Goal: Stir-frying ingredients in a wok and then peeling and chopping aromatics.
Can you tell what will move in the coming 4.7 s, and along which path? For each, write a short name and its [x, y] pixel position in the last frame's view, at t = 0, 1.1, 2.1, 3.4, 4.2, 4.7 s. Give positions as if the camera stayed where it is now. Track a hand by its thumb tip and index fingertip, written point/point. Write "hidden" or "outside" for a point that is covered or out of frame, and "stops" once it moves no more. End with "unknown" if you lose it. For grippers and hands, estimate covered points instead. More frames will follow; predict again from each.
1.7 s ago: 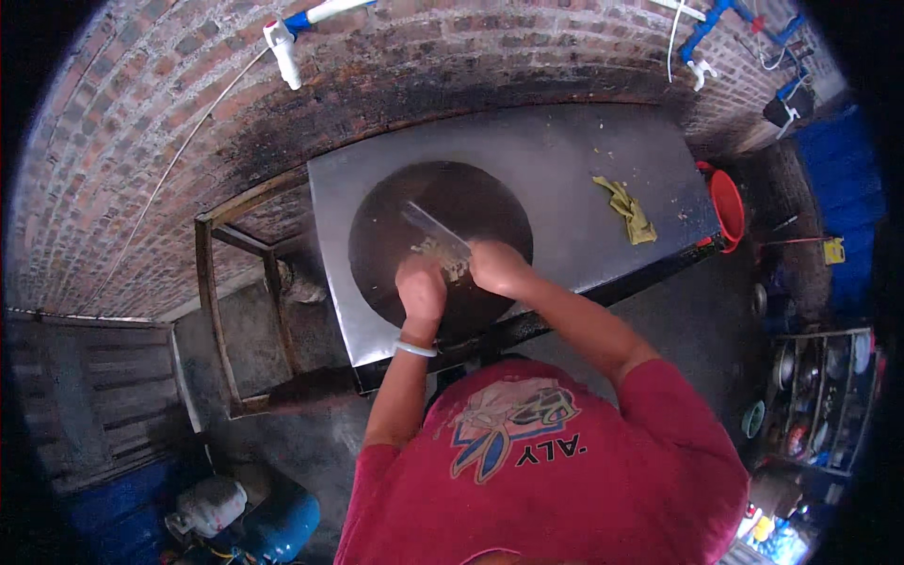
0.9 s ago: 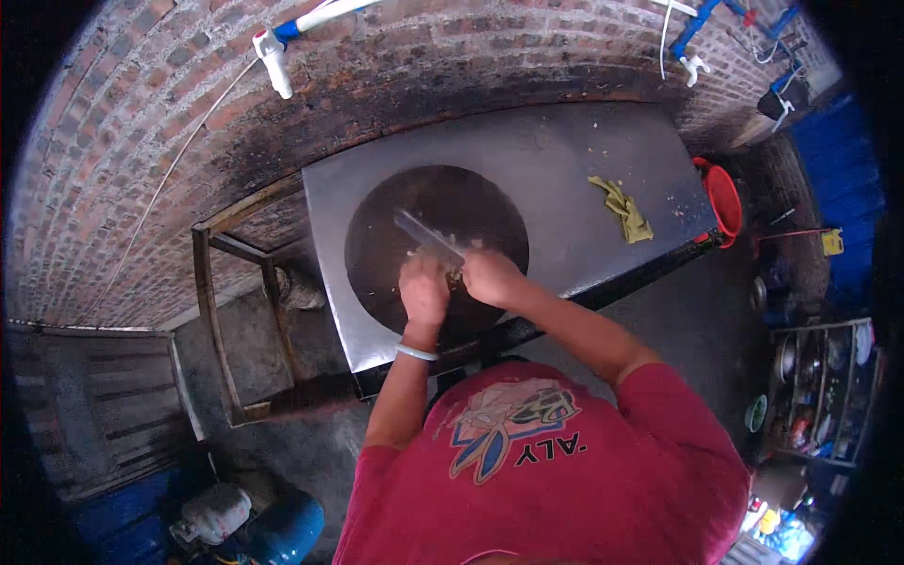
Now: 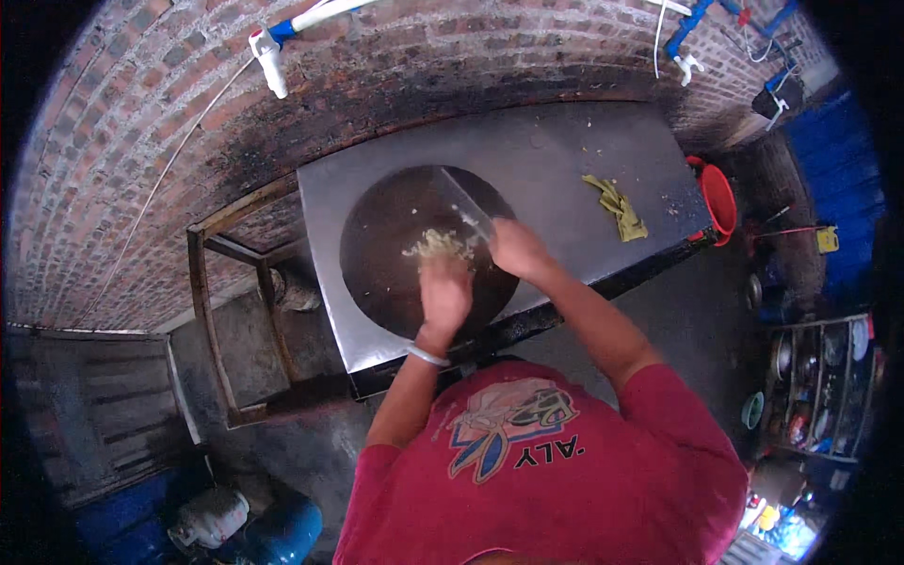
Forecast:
metal cleaver: [472, 212] [439, 233] [441, 226] [435, 239] [448, 227] [441, 234]
left hand: [464, 273]/[462, 264] [445, 262]/[440, 254] [432, 271]/[427, 267] [441, 267]/[438, 267] [429, 267]/[425, 264] [434, 264]/[429, 262]
right hand: [491, 241]/[493, 235] [468, 262]/[470, 258] [471, 259]/[472, 254] [468, 268]/[470, 264] [475, 256]/[474, 252] [468, 265]/[471, 261]

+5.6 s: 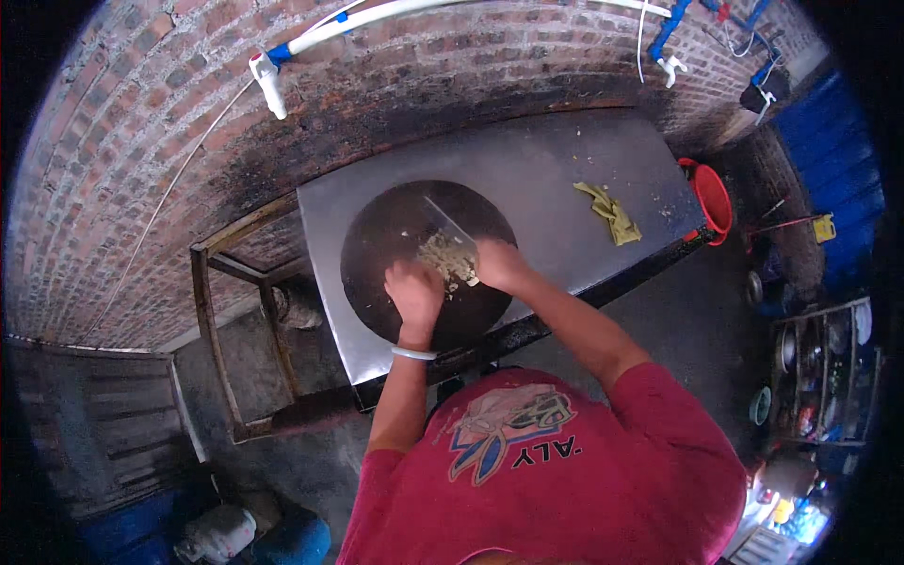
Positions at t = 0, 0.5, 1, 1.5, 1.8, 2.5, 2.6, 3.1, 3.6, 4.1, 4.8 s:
metal cleaver: [456, 229] [453, 237] [440, 253] [433, 260] [434, 251] [435, 256] [437, 254] [431, 261] [435, 253] [444, 243] [459, 228]
left hand: [428, 267]/[423, 273] [419, 272]/[416, 272] [419, 290]/[415, 287] [427, 285]/[423, 282] [427, 283]/[424, 280] [421, 281]/[418, 278] [414, 276]/[412, 273] [427, 278]/[422, 278] [414, 284]/[409, 284] [412, 283]/[407, 291] [433, 290]/[451, 257]
right hand: [480, 259]/[480, 253] [483, 268]/[483, 264] [470, 278]/[470, 273] [465, 286]/[465, 280] [467, 279]/[468, 275] [466, 285]/[465, 280] [469, 283]/[468, 278] [462, 287]/[463, 284] [467, 279]/[468, 277] [470, 270]/[473, 264] [475, 265]/[476, 267]

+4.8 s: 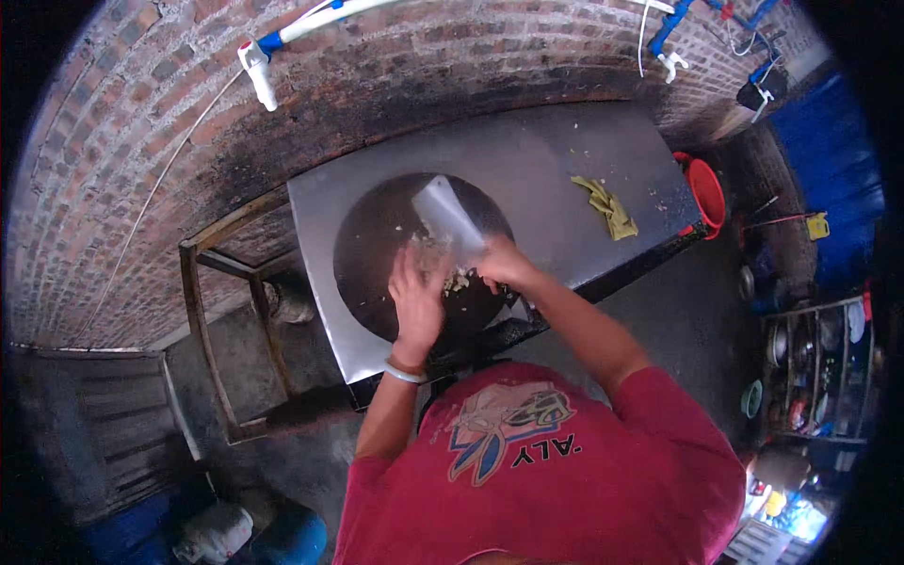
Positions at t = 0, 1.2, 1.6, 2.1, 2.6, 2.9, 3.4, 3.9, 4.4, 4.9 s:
metal cleaver: [453, 223] [434, 289] [489, 277] [447, 253] [411, 242] [445, 257] [425, 251] [383, 293] [456, 228] [415, 237]
pile of chopped garlic: [439, 263] hidden [429, 254] [433, 267] [433, 267] [437, 277] [426, 263] [416, 250] stops
left hand: [428, 287]/[447, 253] [475, 321]/[482, 260] [440, 310]/[427, 252] [435, 297]/[411, 265] [409, 317]/[387, 295] [385, 320]/[364, 303] [378, 340]/[357, 327] [345, 337]/[328, 326] [388, 286]/[381, 272] [392, 300]/[386, 289]
right hand: [470, 261]/[471, 263] [490, 307]/[486, 296] [531, 302]/[530, 289] [479, 281]/[483, 273] [457, 240]/[452, 235] [486, 257]/[489, 251] [464, 243]/[466, 238] [420, 308]/[420, 307] [473, 263]/[476, 254] [446, 263]/[454, 259]

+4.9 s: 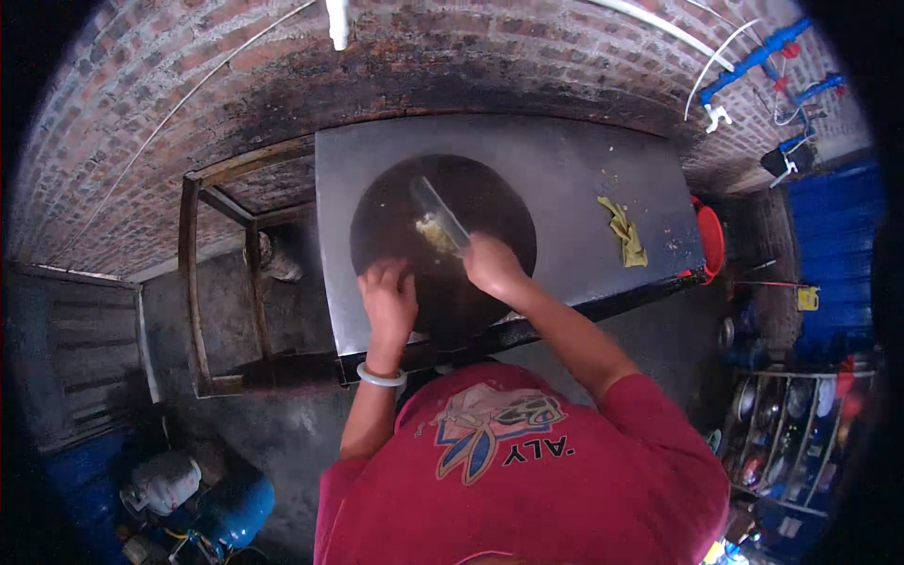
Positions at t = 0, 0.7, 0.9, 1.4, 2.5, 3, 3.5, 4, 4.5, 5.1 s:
left hand: [409, 277]/[406, 263] [455, 263]/[450, 261] [446, 254]/[441, 252] [442, 255]/[439, 255] [418, 247]/[413, 245] [434, 258]/[430, 256] [439, 250]/[434, 249] [432, 263]/[426, 259] stops
right hand: [471, 251]/[479, 249] [475, 256]/[481, 255] [475, 255]/[481, 253] [466, 260]/[470, 259] [475, 251]/[478, 252] [469, 267]/[473, 263] [478, 247]/[483, 246] [475, 255]/[479, 254] [483, 249]/[485, 248] [466, 269]/[469, 265]

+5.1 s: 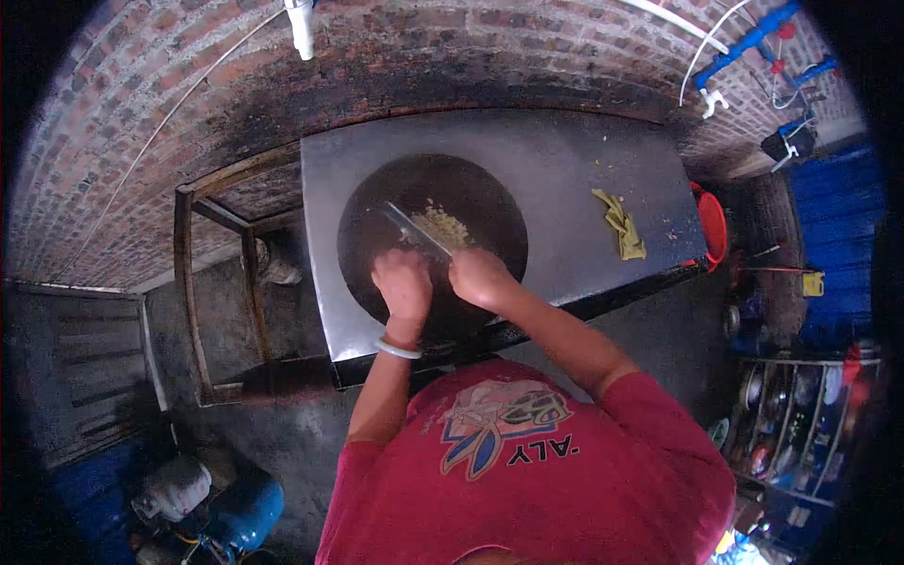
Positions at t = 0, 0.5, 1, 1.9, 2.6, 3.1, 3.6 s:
metal cleaver: [422, 234] [431, 218] [443, 212] [437, 216] [458, 208] [453, 211] [450, 213]
left hand: [422, 266]/[417, 260] [419, 265]/[415, 262] [425, 244]/[424, 241] [407, 255]/[403, 245] [407, 260]/[404, 253] [409, 262]/[407, 254] [403, 266]/[401, 259]
right hand: [455, 271]/[458, 266] [459, 258]/[464, 255] [468, 246]/[472, 245] [463, 253]/[469, 251] [478, 240]/[485, 238] [475, 246]/[480, 242] [474, 246]/[479, 245]

